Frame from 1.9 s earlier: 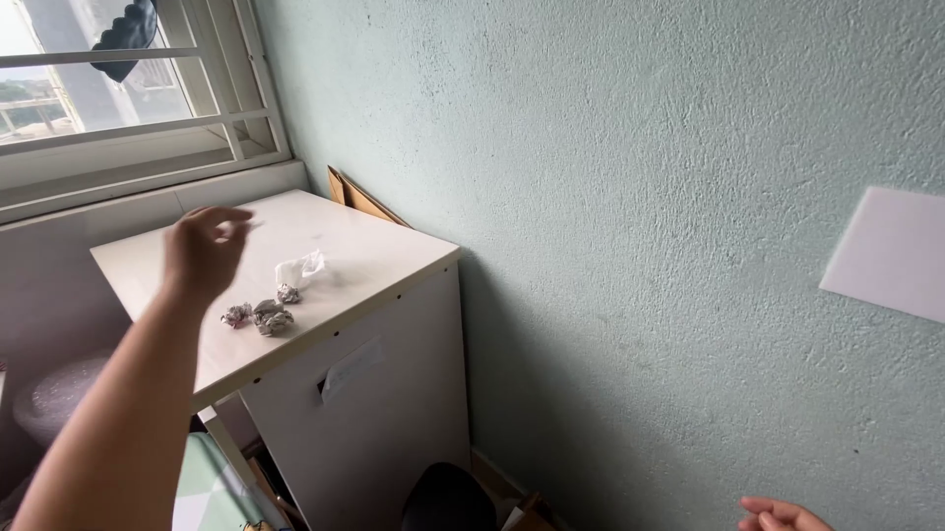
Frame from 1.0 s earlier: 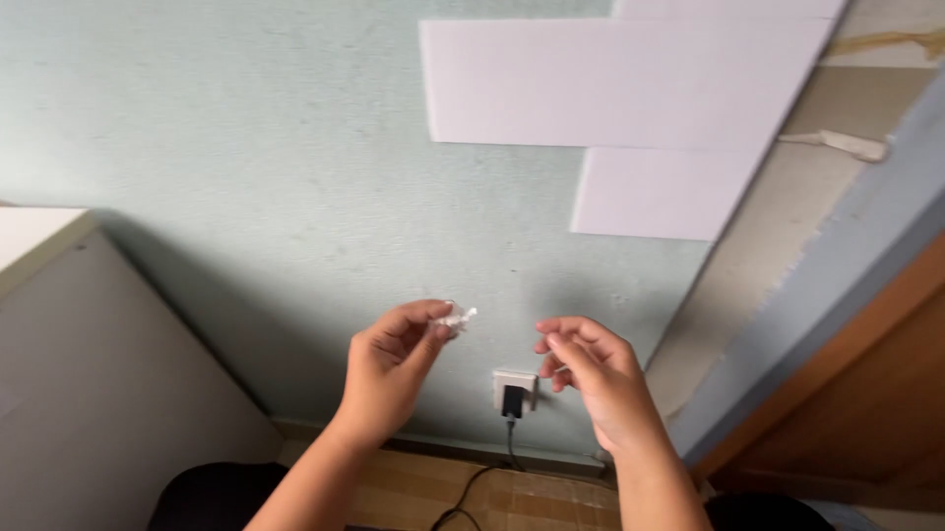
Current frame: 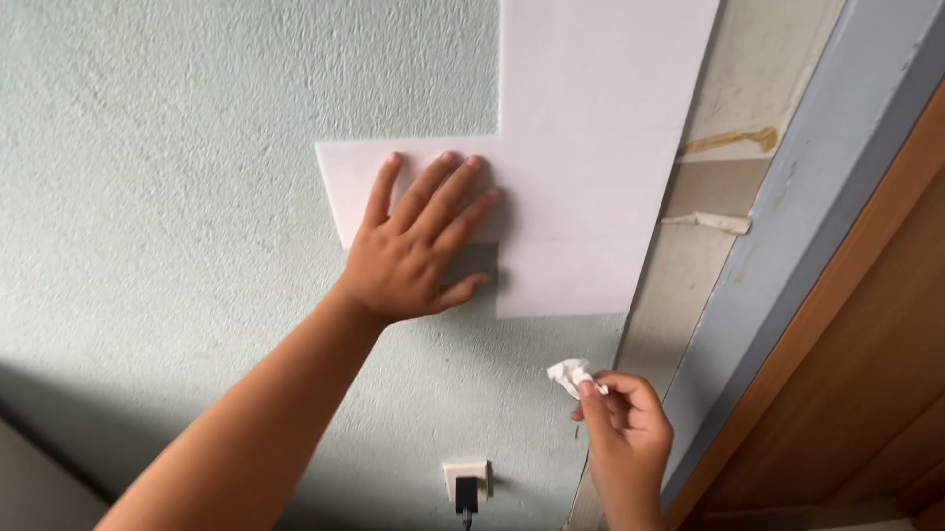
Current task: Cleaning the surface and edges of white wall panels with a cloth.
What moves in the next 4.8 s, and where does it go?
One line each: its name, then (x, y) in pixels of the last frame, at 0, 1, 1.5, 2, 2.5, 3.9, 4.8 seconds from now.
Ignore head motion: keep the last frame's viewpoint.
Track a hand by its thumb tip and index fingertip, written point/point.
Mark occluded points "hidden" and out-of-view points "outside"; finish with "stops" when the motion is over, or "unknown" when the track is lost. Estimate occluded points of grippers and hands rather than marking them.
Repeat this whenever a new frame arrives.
small crumpled white cloth: (573, 378) (498, 258) (612, 258) (482, 253) (509, 260) (599, 329) (588, 258)
left hand: (494, 285)/(493, 206) (469, 276)/(482, 199) (456, 277)/(472, 203) (452, 280)/(471, 206) (455, 281)/(476, 207) (462, 277)/(481, 200) (463, 276)/(484, 200)
right hand: (582, 390)/(586, 385) (510, 254)/(507, 247) (609, 258)/(610, 256) (489, 256)/(481, 257) (509, 262)/(518, 266) (612, 323)/(610, 320) (593, 266)/(595, 263)

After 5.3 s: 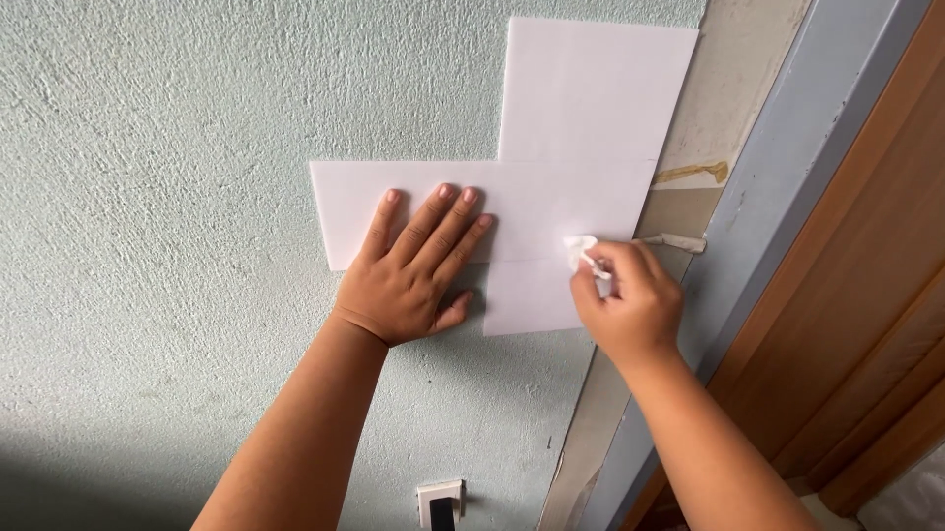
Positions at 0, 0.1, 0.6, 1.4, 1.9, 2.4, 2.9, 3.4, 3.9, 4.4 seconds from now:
small crumpled white cloth: (583, 254) (569, 276) (572, 257) (517, 328) (513, 297) (514, 270) (507, 267) (500, 288) (499, 256) (591, 258)
right hand: (583, 268)/(586, 267) (572, 278)/(573, 275) (568, 271)/(570, 270) (527, 326)/(525, 321) (521, 302)/(523, 292) (517, 281)/(519, 268) (502, 278)/(504, 270) (496, 301)/(500, 295) (508, 263)/(505, 259) (596, 265)/(595, 259)

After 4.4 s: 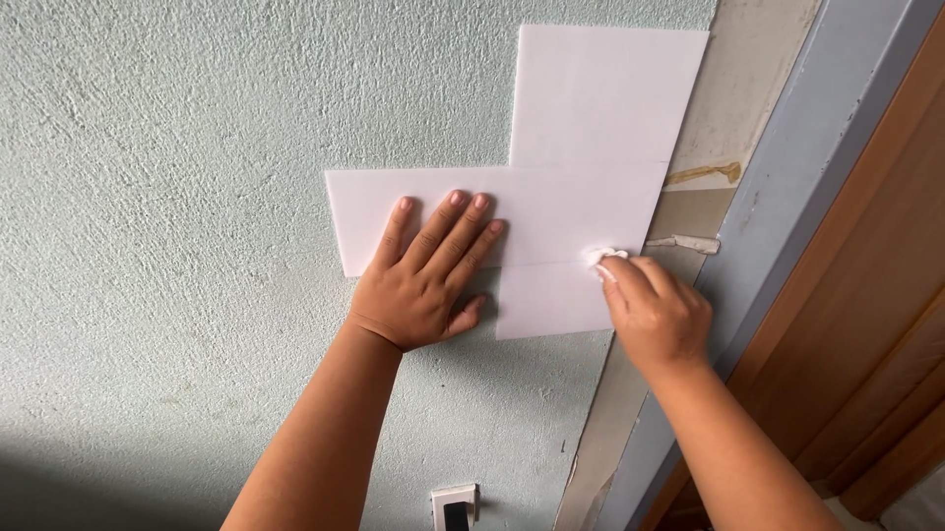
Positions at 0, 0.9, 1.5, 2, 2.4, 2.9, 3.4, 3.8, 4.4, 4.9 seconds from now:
small crumpled white cloth: (602, 261) (568, 252) (606, 196) (569, 164) (535, 298) (513, 270) (544, 290) (543, 294) (584, 283) (520, 273)
left hand: (482, 292)/(501, 218) (481, 307)/(485, 229) (482, 303)/(488, 224) (471, 301)/(490, 227) (473, 300)/(490, 225) (474, 301)/(491, 226) (477, 298)/(463, 222) (463, 288)/(428, 225) (464, 287)/(435, 218) (464, 284)/(433, 216)
right hand: (608, 268)/(607, 262) (572, 268)/(580, 234) (603, 209)/(607, 185) (559, 172)/(558, 167) (532, 294)/(528, 290) (505, 272)/(512, 269) (538, 290)/(547, 280) (535, 291)/(564, 286) (576, 293)/(587, 289) (514, 282)/(523, 279)

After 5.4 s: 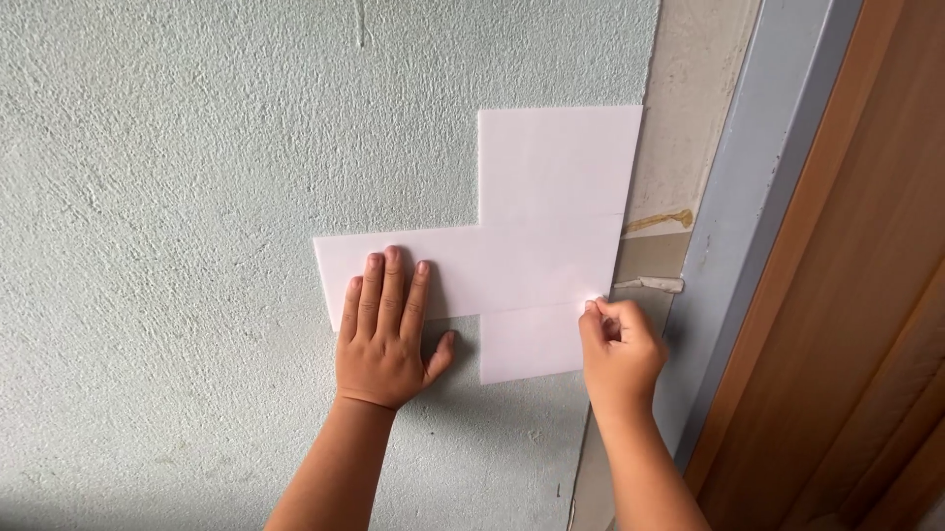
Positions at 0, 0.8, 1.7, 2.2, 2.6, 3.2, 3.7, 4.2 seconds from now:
small crumpled white cloth: (596, 302) (586, 301) (512, 375) (497, 389) (502, 362) (518, 358) (555, 333) (593, 317)
right hand: (590, 303)/(591, 312) (576, 307)/(575, 307) (503, 370)/(504, 364) (487, 375)/(490, 377) (496, 350)/(497, 355) (517, 347)/(517, 351) (554, 328)/(555, 332) (589, 316)/(592, 320)

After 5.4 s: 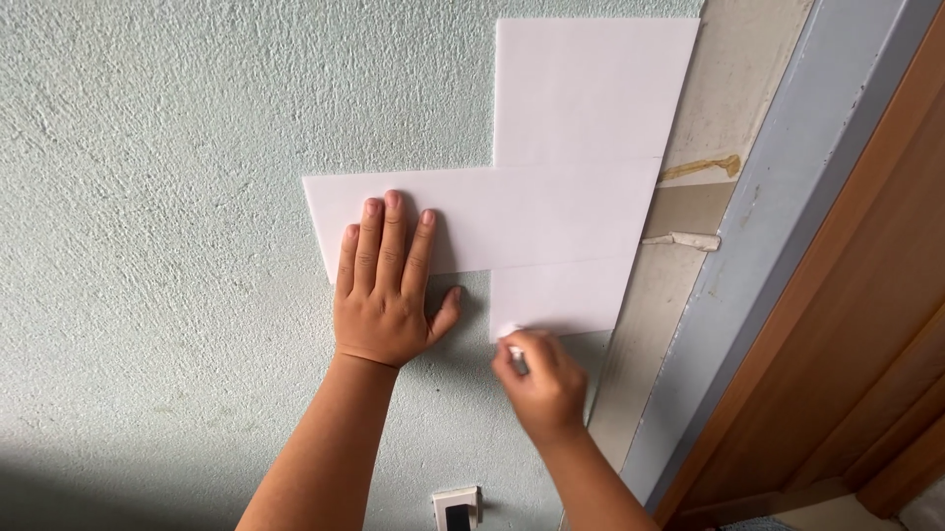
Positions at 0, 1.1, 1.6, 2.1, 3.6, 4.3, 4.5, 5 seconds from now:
small crumpled white cloth: (511, 339) (625, 320) (602, 308) (502, 269) (636, 246) (648, 268) (605, 270) (615, 284)
right hand: (511, 342)/(514, 338) (624, 323)/(624, 324) (589, 311)/(586, 314) (507, 269)/(507, 272) (638, 245)/(636, 257) (642, 268)/(647, 282) (614, 271)/(612, 280) (606, 288)/(609, 306)

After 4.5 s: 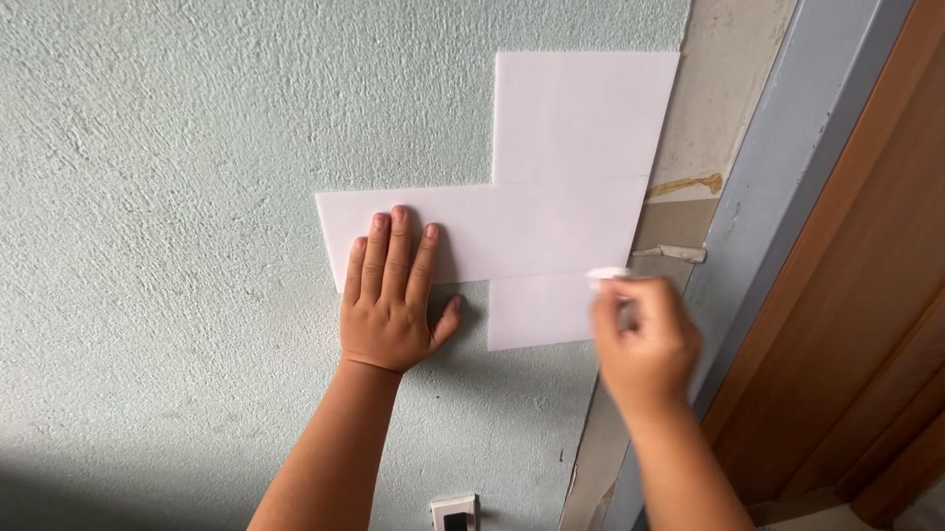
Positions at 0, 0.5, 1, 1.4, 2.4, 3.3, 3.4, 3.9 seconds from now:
small crumpled white cloth: (607, 277) (616, 291) (520, 328) (592, 269) (568, 405) (563, 415) (571, 407) (553, 391)
left hand: (457, 293)/(434, 223) (458, 290)/(432, 222) (454, 293)/(429, 223) (454, 291)/(426, 228) (563, 455)/(566, 420) (565, 419)/(565, 424) (575, 350)/(564, 329) (608, 211)/(588, 94)
right hand: (615, 278)/(613, 286) (608, 295)/(611, 311) (526, 334)/(524, 336) (587, 281)/(592, 277) (577, 411)/(565, 391) (558, 432)/(547, 407) (575, 415)/(566, 390) (548, 392)/(554, 399)

